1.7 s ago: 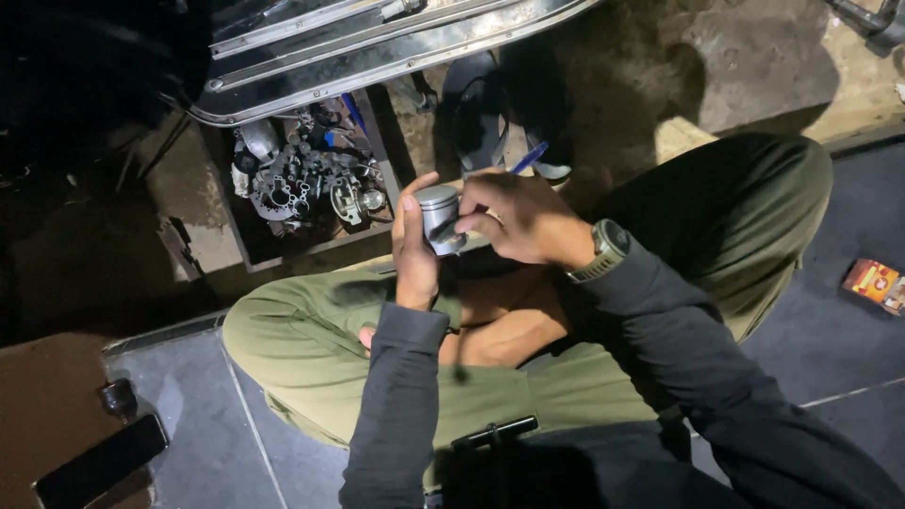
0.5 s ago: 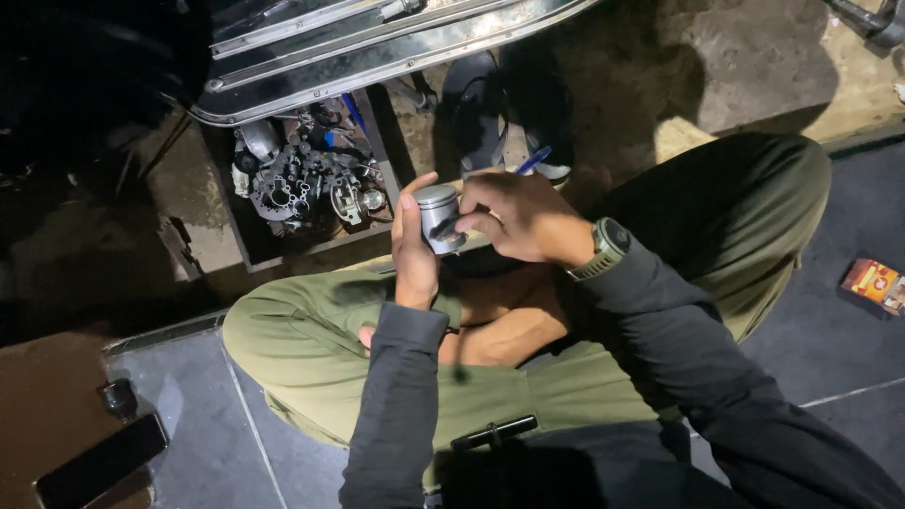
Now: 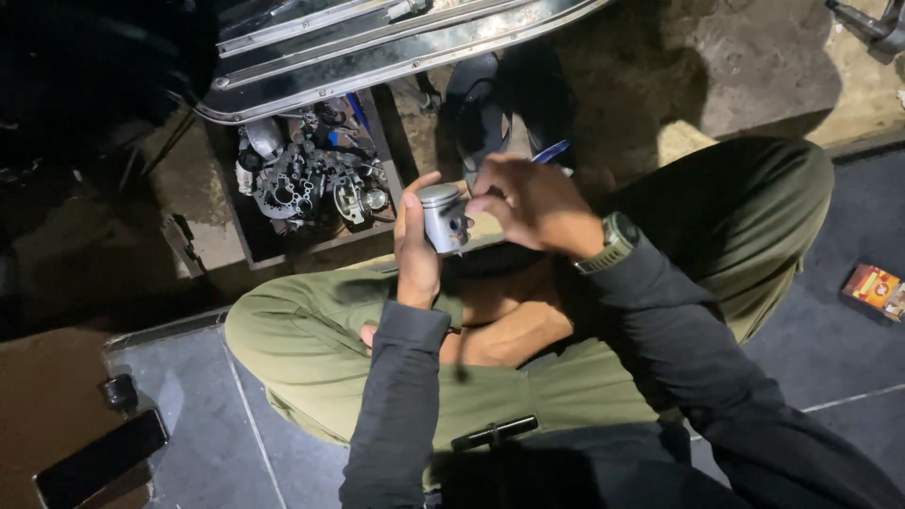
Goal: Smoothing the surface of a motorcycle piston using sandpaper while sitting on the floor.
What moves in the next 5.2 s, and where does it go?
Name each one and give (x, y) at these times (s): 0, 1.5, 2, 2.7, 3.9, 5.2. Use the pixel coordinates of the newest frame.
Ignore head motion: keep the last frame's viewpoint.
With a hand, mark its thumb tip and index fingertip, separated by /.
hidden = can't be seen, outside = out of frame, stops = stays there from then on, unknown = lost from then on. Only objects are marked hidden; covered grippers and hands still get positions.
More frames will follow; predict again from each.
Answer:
sandpaper strip with blue-handled tool: (461, 209) (452, 226) (462, 208) (449, 227) (451, 225) (462, 198)
right hand: (469, 208)/(483, 198) (466, 228)/(475, 212) (472, 201)/(487, 201) (464, 227)/(477, 216) (466, 220)/(481, 217) (470, 198)/(485, 185)

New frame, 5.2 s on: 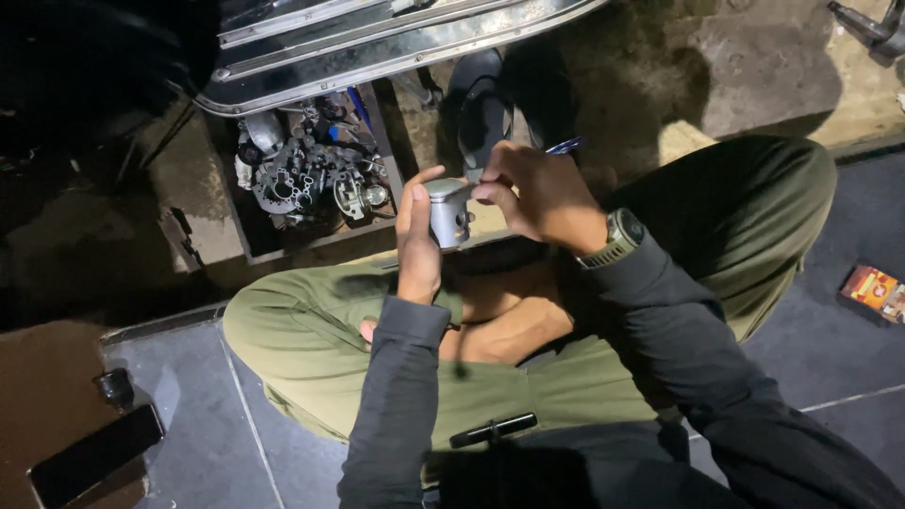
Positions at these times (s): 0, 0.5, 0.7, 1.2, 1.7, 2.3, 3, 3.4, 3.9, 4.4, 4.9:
sandpaper strip with blue-handled tool: (464, 194) (462, 212) (465, 197) (463, 209) (457, 216) (466, 202) (461, 213) (460, 209) (455, 215) (463, 211) (475, 197)
right hand: (473, 194)/(488, 181) (473, 203)/(489, 205) (472, 196)/(487, 187) (476, 203)/(494, 202) (464, 212)/(485, 210) (472, 198)/(495, 192) (467, 206)/(489, 205) (470, 205)/(489, 200) (469, 210)/(484, 209) (472, 202)/(489, 204) (481, 190)/(503, 193)

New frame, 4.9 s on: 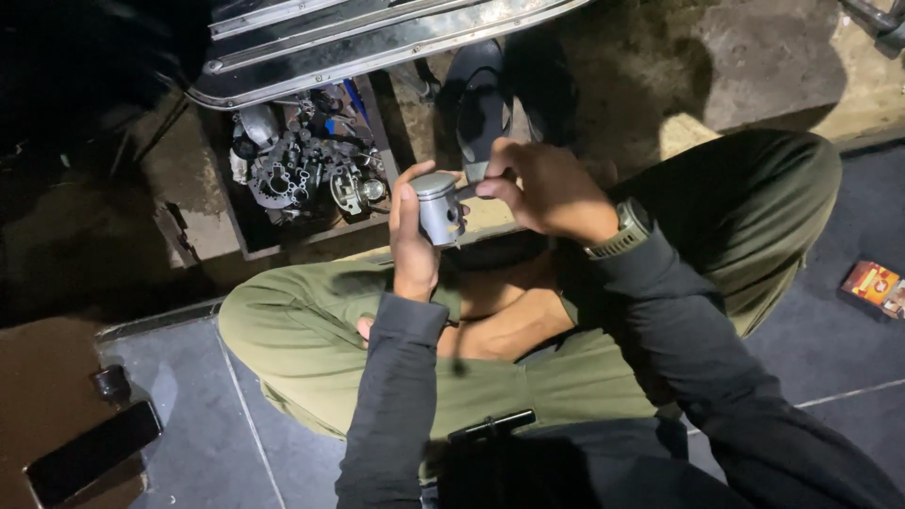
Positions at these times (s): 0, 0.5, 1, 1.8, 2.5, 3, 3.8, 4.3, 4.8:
sandpaper strip with blue-handled tool: (468, 191) (465, 195) (461, 191) (462, 187) (443, 217) (452, 204) (454, 204) (467, 187) (455, 199)
right hand: (473, 184)/(496, 186) (473, 187)/(493, 186) (470, 187)/(488, 184) (474, 182)/(490, 178) (455, 214)/(470, 204) (464, 195)/(479, 193) (466, 200)/(475, 197) (473, 180)/(489, 174) (467, 199)/(480, 188)

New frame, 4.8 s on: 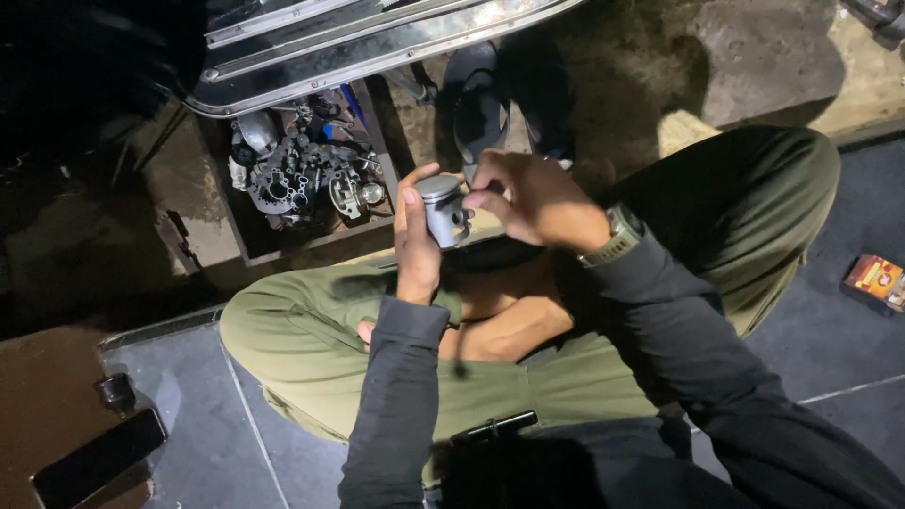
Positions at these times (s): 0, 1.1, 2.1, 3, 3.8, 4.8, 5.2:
silver motorcycle piston: (444, 211) (440, 208) (442, 208) (446, 205) (532, 207) (533, 216) (527, 225)
sandpaper strip with blue-handled tool: (457, 204) (463, 196) (462, 198) (465, 196) (578, 204) (581, 218) (574, 226)
left hand: (401, 190)/(429, 166) (399, 189)/(429, 163) (400, 191)/(426, 162) (407, 192)/(430, 161) (555, 422)/(554, 378) (532, 438)/(543, 435) (513, 418)/(519, 385)
right hand: (469, 204)/(481, 193) (474, 194)/(486, 186) (473, 191)/(483, 189) (475, 192)/(478, 183) (545, 237)/(535, 210) (542, 245)/(542, 224) (527, 251)/(543, 243)

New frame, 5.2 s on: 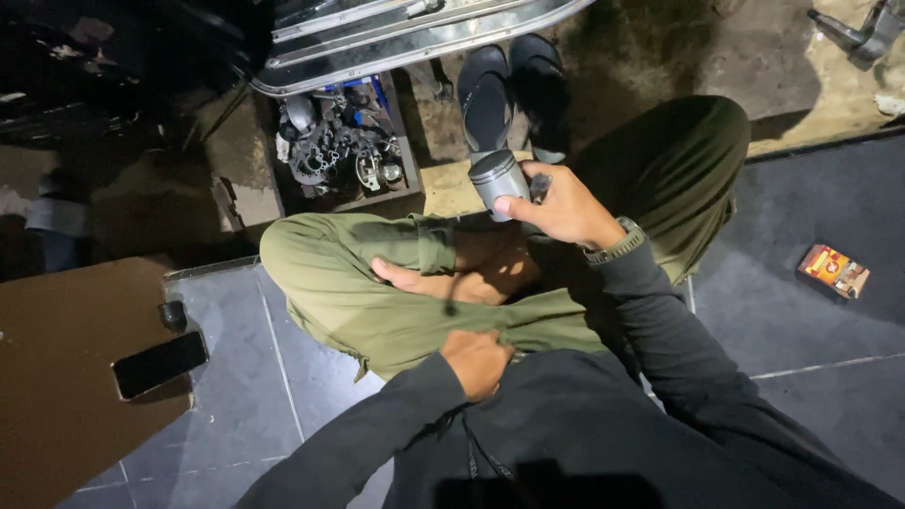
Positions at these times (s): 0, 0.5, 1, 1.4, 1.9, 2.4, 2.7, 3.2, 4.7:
silver motorcycle piston: (499, 184) (494, 184) (491, 179) (490, 168) (489, 161) (451, 158) (435, 173) stops
sandpaper strip with blue-handled tool: (539, 185) (533, 185) (529, 179) (529, 170) (527, 156) (480, 155) (470, 148) (450, 145) (449, 159)
left hand: (491, 380)/(500, 352) (501, 366)/(505, 347) (493, 376)/(486, 352) (483, 376)/(486, 347) (485, 314)/(473, 292) (418, 152)/(452, 132) (393, 154)/(445, 146) stops
right hand: (499, 205)/(514, 201) (493, 206)/(507, 201) (492, 201)/(504, 195) (489, 191)/(497, 176) (483, 180)/(496, 162) (446, 182)/(457, 146) (485, 157)/(485, 120) (464, 162)/(458, 154) (468, 161)/(467, 163)

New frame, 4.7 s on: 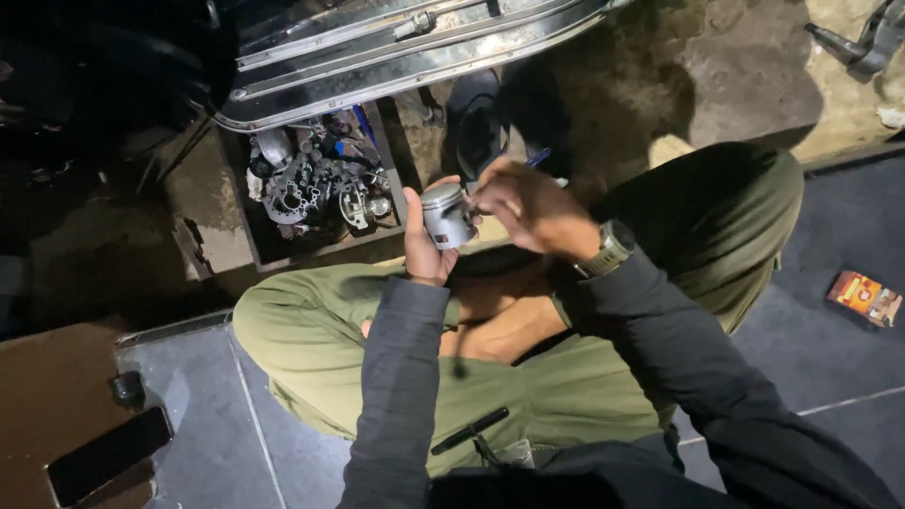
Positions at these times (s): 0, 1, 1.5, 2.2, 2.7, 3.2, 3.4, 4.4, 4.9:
sandpaper strip with blue-handled tool: (464, 205) (457, 218) (479, 192) (476, 198) (482, 195) (467, 214) (485, 196) (466, 209) (462, 213)
left hand: (402, 191)/(453, 176) (404, 192)/(447, 178) (405, 193)/(445, 177) (404, 194)/(442, 179) (404, 195)/(446, 181) (410, 194)/(446, 181) (409, 194)/(449, 181) (416, 197)/(440, 173) (410, 197)/(432, 172)

